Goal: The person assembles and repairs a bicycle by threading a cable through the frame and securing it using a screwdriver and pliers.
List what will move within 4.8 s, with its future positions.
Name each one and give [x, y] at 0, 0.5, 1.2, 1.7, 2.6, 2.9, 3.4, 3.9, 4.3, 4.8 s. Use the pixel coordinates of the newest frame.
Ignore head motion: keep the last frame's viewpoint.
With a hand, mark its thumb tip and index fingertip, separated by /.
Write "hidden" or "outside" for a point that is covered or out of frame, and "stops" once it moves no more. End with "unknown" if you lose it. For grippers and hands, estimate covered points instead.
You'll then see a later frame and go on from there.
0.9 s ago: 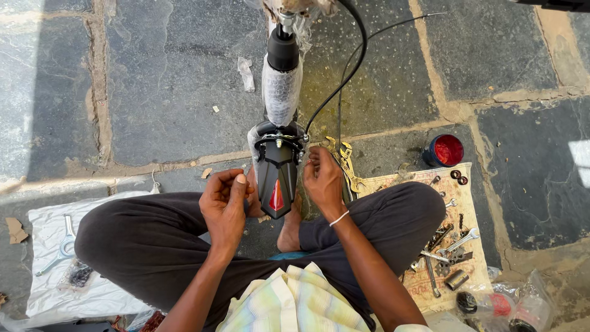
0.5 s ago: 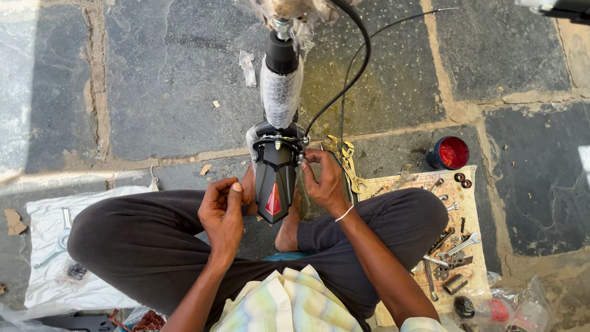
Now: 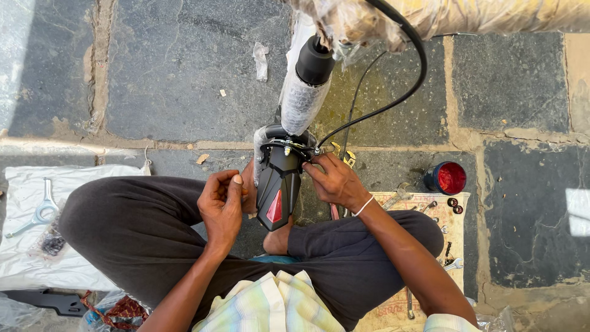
bicycle with wrapped fork and black mudguard: [289, 140] [293, 139] [296, 135] [289, 124] [268, 116] [267, 120] [270, 126] [299, 145] [305, 152] [306, 148]
black brake cable: [419, 81] [457, 67] [477, 51] [407, 64] [362, 89] [368, 95] [382, 86] [444, 69] [457, 61] [424, 53]
left hand: [238, 178]/[238, 174] [238, 178]/[238, 175] [235, 180]/[235, 175] [308, 174]/[305, 163] [309, 171]/[305, 163] [316, 176]/[314, 164] [291, 190]/[306, 192] [306, 166]/[315, 167] [309, 167]/[318, 166] [307, 172]/[321, 177]
right hand: [315, 174]/[306, 162] [315, 174]/[307, 162] [310, 174]/[315, 166] [316, 169]/[312, 154] [316, 169]/[309, 155] [316, 170]/[310, 157] [318, 166]/[309, 155] [328, 163]/[319, 159] [329, 162]/[319, 160] [337, 158]/[334, 155]

